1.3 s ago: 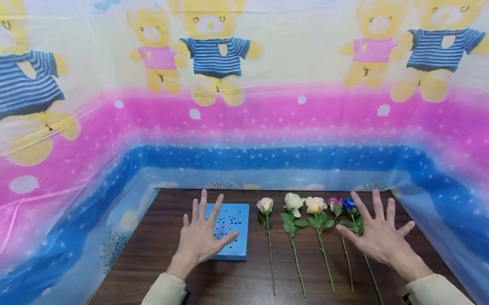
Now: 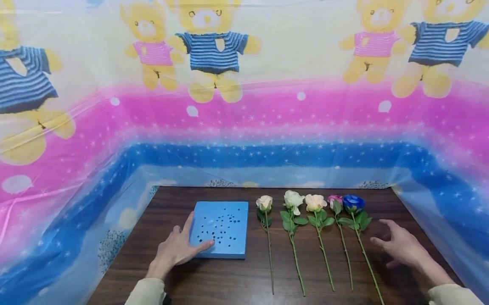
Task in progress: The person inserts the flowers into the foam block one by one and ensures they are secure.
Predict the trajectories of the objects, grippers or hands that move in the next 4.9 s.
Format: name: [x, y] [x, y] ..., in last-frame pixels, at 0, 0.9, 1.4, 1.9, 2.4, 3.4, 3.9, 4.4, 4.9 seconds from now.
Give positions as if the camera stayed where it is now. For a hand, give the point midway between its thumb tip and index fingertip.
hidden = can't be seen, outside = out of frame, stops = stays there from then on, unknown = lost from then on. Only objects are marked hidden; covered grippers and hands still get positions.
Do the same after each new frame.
blue rose: [358, 236] [358, 236] [360, 238] [362, 238] [366, 238] [368, 235] [369, 228] [362, 210] [356, 194]
right hand: [363, 224] [354, 243] [352, 243] [352, 243] [356, 244] [357, 235] [355, 230] [349, 215] [344, 201]

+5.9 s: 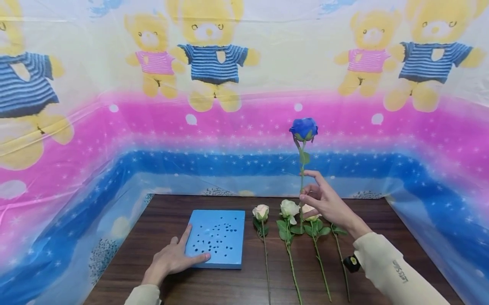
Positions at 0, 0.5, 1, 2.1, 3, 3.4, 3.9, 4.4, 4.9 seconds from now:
blue rose: [303, 174] [280, 165] [259, 161] [219, 164] [202, 178] [201, 183] [198, 186] [196, 186] [189, 185]
right hand: [293, 183] [272, 174] [251, 171] [213, 175] [196, 188] [196, 191] [194, 195] [194, 196] [194, 202]

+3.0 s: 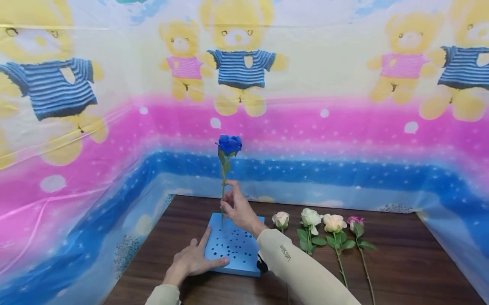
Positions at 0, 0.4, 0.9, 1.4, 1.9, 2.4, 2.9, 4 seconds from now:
blue rose: [224, 181] [223, 186] [220, 189] [217, 188] [211, 187] stops
right hand: [218, 191] [217, 194] [215, 198] [215, 198] [215, 205] [222, 194] [249, 188] [361, 207]

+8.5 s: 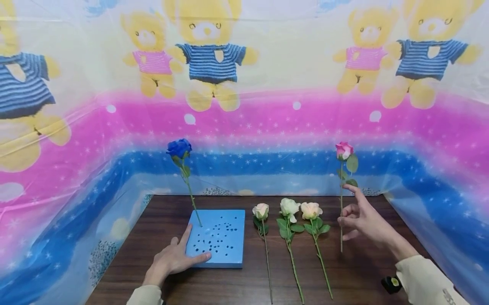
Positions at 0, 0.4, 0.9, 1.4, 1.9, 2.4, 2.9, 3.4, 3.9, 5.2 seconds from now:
pink rose: [342, 191] [339, 175] [333, 159] [308, 157] [280, 159] [258, 162] [234, 167] [225, 171] [218, 178] [210, 186]
right hand: [331, 200] [328, 185] [319, 173] [296, 172] [270, 173] [249, 175] [228, 179] [219, 183] [212, 188] [206, 197]

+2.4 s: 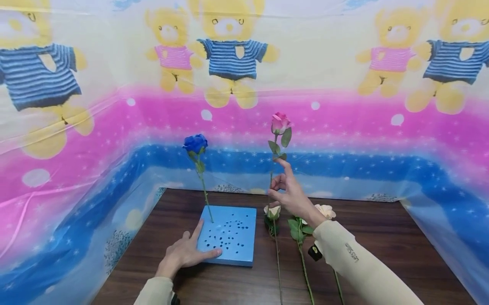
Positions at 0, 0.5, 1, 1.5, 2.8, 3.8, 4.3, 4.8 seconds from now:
pink rose: [274, 161] [249, 165] [239, 168] [232, 175] [223, 183] [220, 180] stops
right hand: [264, 174] [243, 177] [233, 180] [226, 185] [219, 193] [224, 191] [227, 191] [247, 188]

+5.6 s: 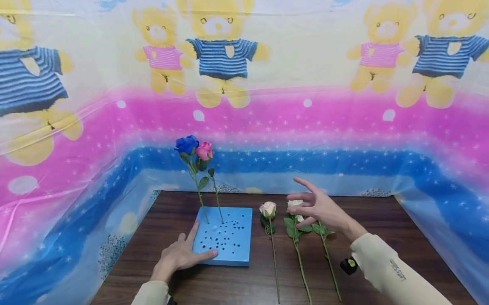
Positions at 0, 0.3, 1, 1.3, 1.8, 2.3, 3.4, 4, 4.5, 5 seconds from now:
large peach rose: [325, 244] [325, 244] [325, 244] [325, 244] [325, 244] [324, 243] [324, 240] [326, 238] [326, 233] [324, 226]
right hand: [286, 190] [305, 198] [323, 230] [321, 238] [316, 244] [316, 245] [316, 242] [319, 240] [318, 234] [316, 228]

